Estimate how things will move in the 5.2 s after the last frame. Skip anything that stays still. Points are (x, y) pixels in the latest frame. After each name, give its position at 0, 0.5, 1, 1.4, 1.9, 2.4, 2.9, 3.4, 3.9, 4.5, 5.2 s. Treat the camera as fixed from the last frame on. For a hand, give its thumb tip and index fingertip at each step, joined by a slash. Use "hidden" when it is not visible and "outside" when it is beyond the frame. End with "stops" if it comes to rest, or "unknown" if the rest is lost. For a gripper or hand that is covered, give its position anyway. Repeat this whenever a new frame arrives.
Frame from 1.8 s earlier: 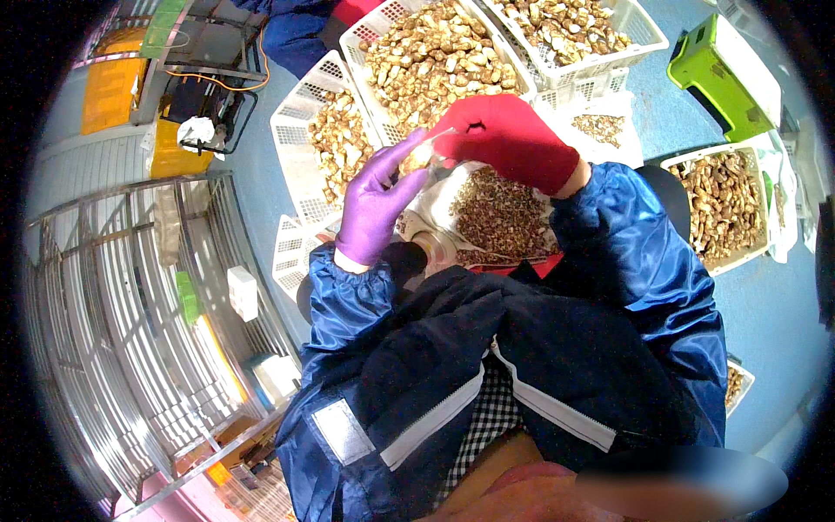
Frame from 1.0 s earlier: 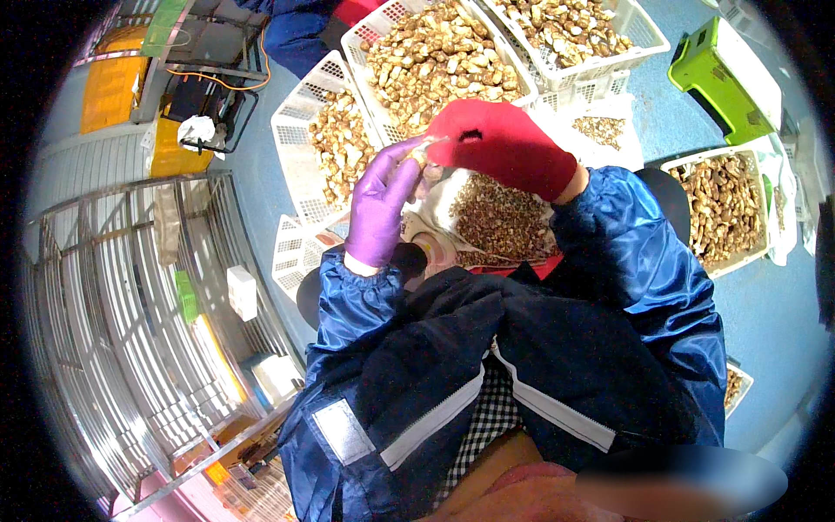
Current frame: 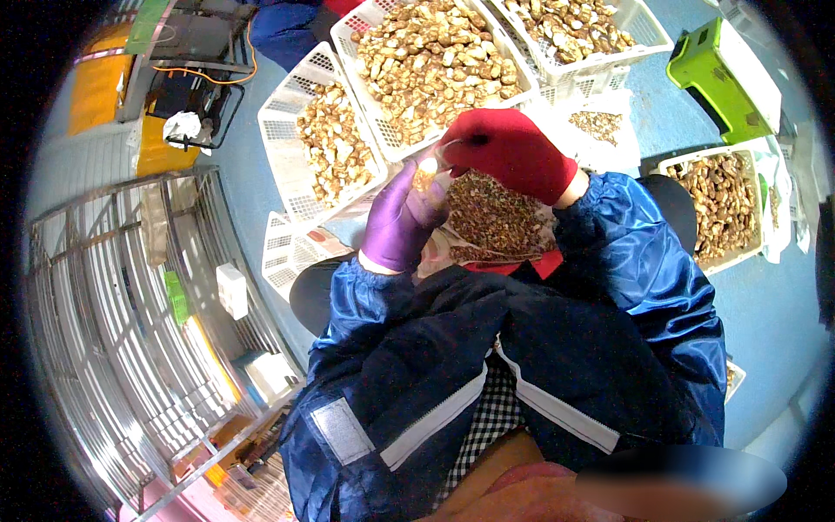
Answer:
small metal paring knife: (446, 145) (448, 138) (450, 131) (452, 126) (460, 148) (463, 136) (448, 133) (442, 142) (424, 142) (438, 132) hidden
tan and white mushroom: hidden hidden hidden (421, 130) (420, 157) (423, 156) (414, 162) (420, 165) (399, 163) (403, 174) hidden
left hand: (429, 173)/(435, 157) (384, 85)/(372, 68) (386, 81)/(387, 73) (407, 153)/(410, 116) (424, 178)/(413, 135) (423, 180)/(419, 133) (404, 182)/(410, 130) (393, 180)/(425, 133) (390, 182)/(392, 141) (385, 170)/(409, 149) (288, 168)/(317, 150)
right hand: (451, 155)/(448, 147) (461, 162)/(468, 154) (466, 152)/(470, 144) (454, 136)/(458, 122) (469, 158)/(462, 137) (470, 161)/(466, 145) (452, 154)/(454, 145) (439, 156)/(448, 153) (432, 158)/(426, 149) (442, 151)/(433, 139) (466, 198)/(478, 188)

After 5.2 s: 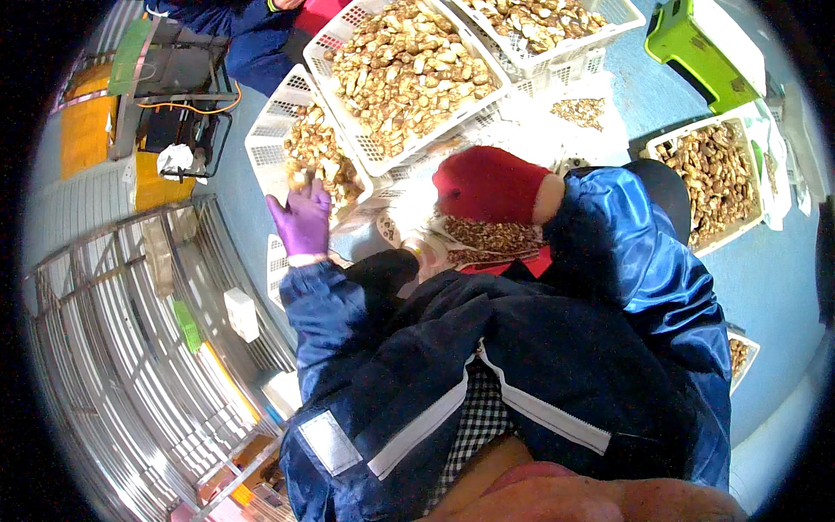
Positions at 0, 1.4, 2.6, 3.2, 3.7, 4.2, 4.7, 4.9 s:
small metal paring knife: hidden (439, 142) (423, 146) (421, 142) (410, 149) (413, 143) (417, 143) (409, 159)
tan and white mushroom: hidden (409, 156) (399, 160) (391, 172) (393, 167) (402, 161) (400, 171) (395, 173)
left hand: (277, 194)/(303, 174) (413, 169)/(403, 132) (398, 179)/(397, 120) (399, 185)/(386, 150) (393, 173)/(398, 152) (393, 170)/(400, 152) (377, 171)/(397, 154) (370, 170)/(394, 158)
right hand: (445, 206)/(456, 194) (444, 161)/(437, 143) (425, 162)/(428, 153) (417, 157)/(421, 163) (420, 162)/(414, 150) (421, 163)/(424, 158) (421, 167)/(423, 157) (413, 170)/(418, 160)

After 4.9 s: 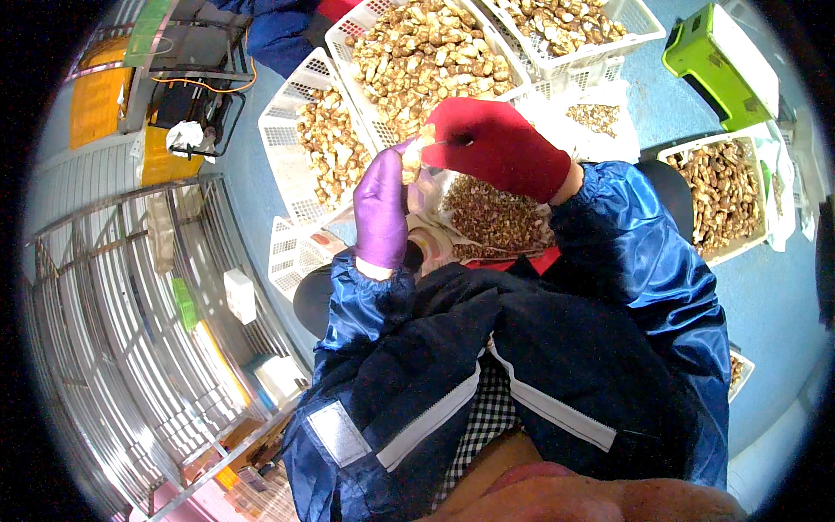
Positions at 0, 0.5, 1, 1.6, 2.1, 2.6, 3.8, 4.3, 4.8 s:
small metal paring knife: (431, 142) hidden hidden hidden (435, 140) (450, 151) (441, 147) (442, 149) (446, 139)
tan and white mushroom: (414, 157) (411, 183) hidden hidden hidden hidden hidden hidden hidden
tan and white mushroom: hidden hidden hidden (468, 80) (407, 151) (422, 165) (419, 161) (417, 160) (419, 167)
left hand: (390, 151)/(414, 143) (395, 177)/(410, 167) (483, 91)/(471, 68) (457, 87)/(464, 78) (412, 174)/(404, 128) (434, 180)/(431, 135) (428, 176)/(415, 133) (433, 176)/(398, 125) (422, 194)/(396, 140)
right hand: (434, 153)/(439, 144) (444, 161)/(452, 154) (472, 188)/(476, 182) (502, 134)/(499, 122) (447, 159)/(444, 141) (465, 160)/(460, 145) (449, 162)/(445, 141) (446, 164)/(443, 144) (448, 152)/(443, 145)

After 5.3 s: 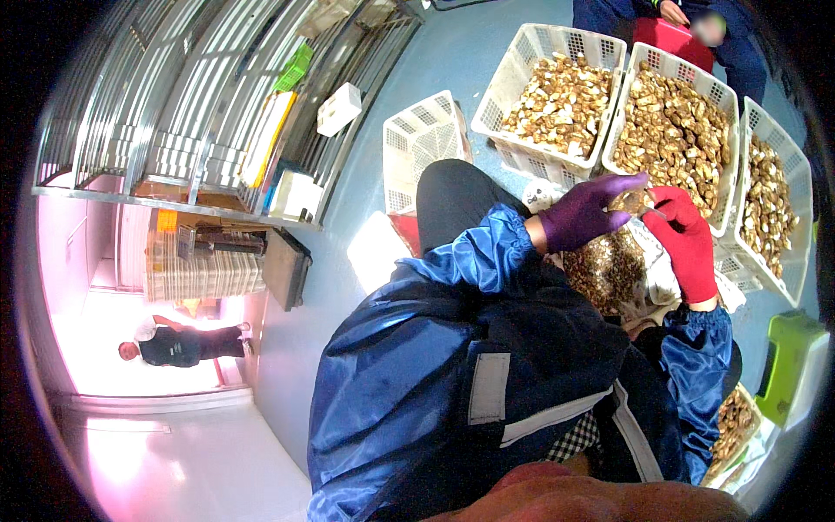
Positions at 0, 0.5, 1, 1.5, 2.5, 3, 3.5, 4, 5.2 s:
small metal paring knife: (656, 211) (664, 199) (658, 207) (677, 213) hidden hidden hidden (712, 231) (712, 231)
tan and white mushroom: hidden hidden hidden hidden hidden (673, 189) (688, 173) (679, 203) (679, 217)
left hand: (630, 221)/(644, 178) (628, 210)/(642, 193) (641, 222)/(648, 204) (640, 208)/(654, 200) (680, 192)/(687, 195) (665, 193)/(673, 191) (689, 172)/(692, 167) (676, 216)/(691, 194) (669, 225)/(705, 211)
right hand: (653, 217)/(659, 222) (658, 211)/(654, 203) (658, 218)/(657, 200) (661, 235)/(656, 220) (627, 264)/(625, 260) (645, 262)/(642, 257) (671, 242)/(675, 233) (704, 246)/(713, 229) (706, 244)/(706, 229)

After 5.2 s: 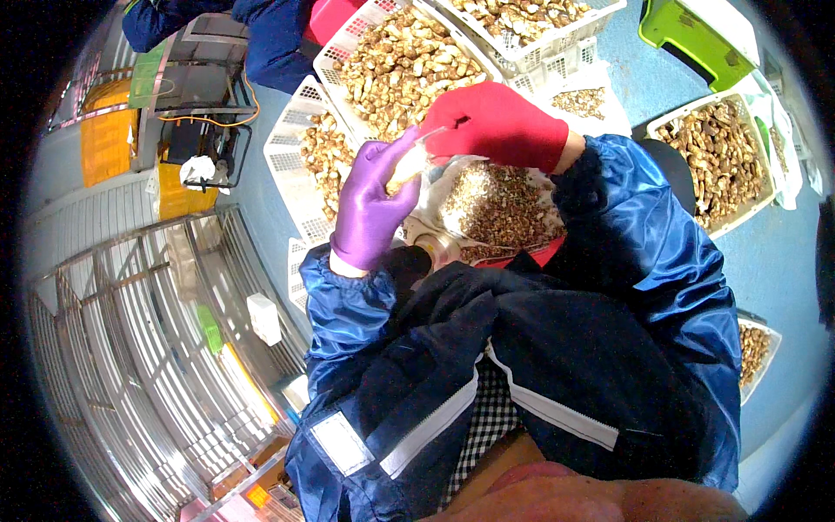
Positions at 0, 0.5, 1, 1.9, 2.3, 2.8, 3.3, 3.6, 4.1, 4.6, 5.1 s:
small metal paring knife: (432, 134) (432, 138) (426, 150) (426, 141) (426, 137) (411, 138) (417, 129) (412, 134) (424, 149) (427, 142) (429, 135)
tan and white mushroom: (407, 167) (400, 166) (402, 169) (408, 165) (408, 170) (392, 159) (389, 158) (395, 152) (403, 181) hidden hidden
left hand: (413, 179)/(414, 131) (412, 183)/(407, 144) (412, 184)/(410, 149) (398, 166)/(410, 142) (392, 166)/(410, 142) (403, 168)/(394, 136) (398, 165)/(392, 123) (387, 154)/(399, 126) (376, 172)/(398, 162) (372, 144)/(375, 135) (433, 121)/(434, 112)
right hand: (437, 152)/(432, 138) (441, 163)/(432, 147) (438, 163)/(434, 154) (433, 158)/(426, 145) (427, 150)/(422, 148) (417, 159)/(419, 144) (421, 148)/(421, 142) (413, 151)/(415, 137) (435, 168)/(429, 154) (459, 208)/(457, 198) (467, 215)/(453, 198)

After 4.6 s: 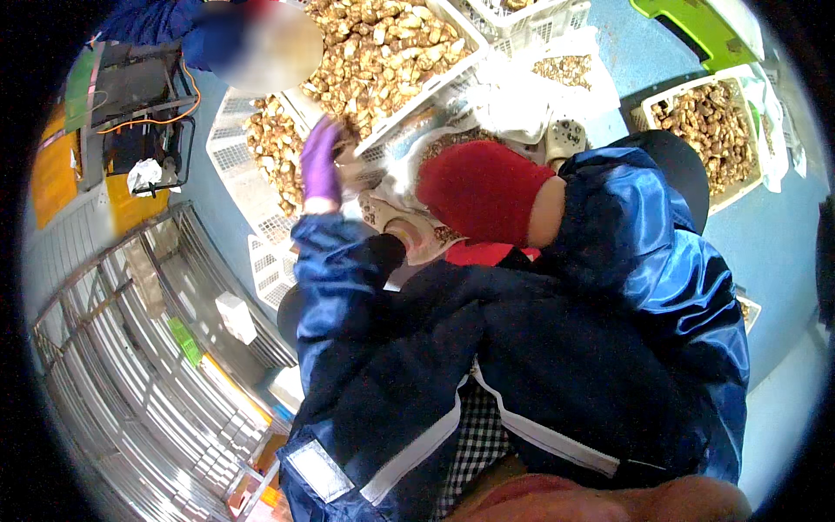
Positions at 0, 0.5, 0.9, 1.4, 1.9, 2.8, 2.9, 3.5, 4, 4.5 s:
small metal paring knife: (404, 142) (406, 131) (407, 123) (382, 171) (407, 174) (412, 161) (396, 179) (394, 167) (405, 148) (386, 173)
tan and white mushroom: hidden (399, 86) (389, 134) (376, 191) (377, 190) (383, 196) (384, 194) (378, 188) (374, 193) (376, 185)
left hand: (325, 128)/(327, 116) (395, 93)/(396, 82) (378, 143)/(379, 125) (363, 198)/(367, 163) (383, 209)/(377, 166) (367, 203)/(376, 166) (365, 202)/(377, 167) (372, 199)/(370, 149) (349, 199)/(384, 176) (339, 192)/(384, 194)
right hand: (446, 215)/(440, 201) (457, 225)/(437, 202) (407, 143)/(405, 123) (407, 196)/(395, 174) (424, 203)/(410, 170) (423, 195)/(414, 169) (420, 201)/(412, 176) (416, 188)/(414, 173) (414, 182)/(408, 157) (407, 191)/(400, 169)

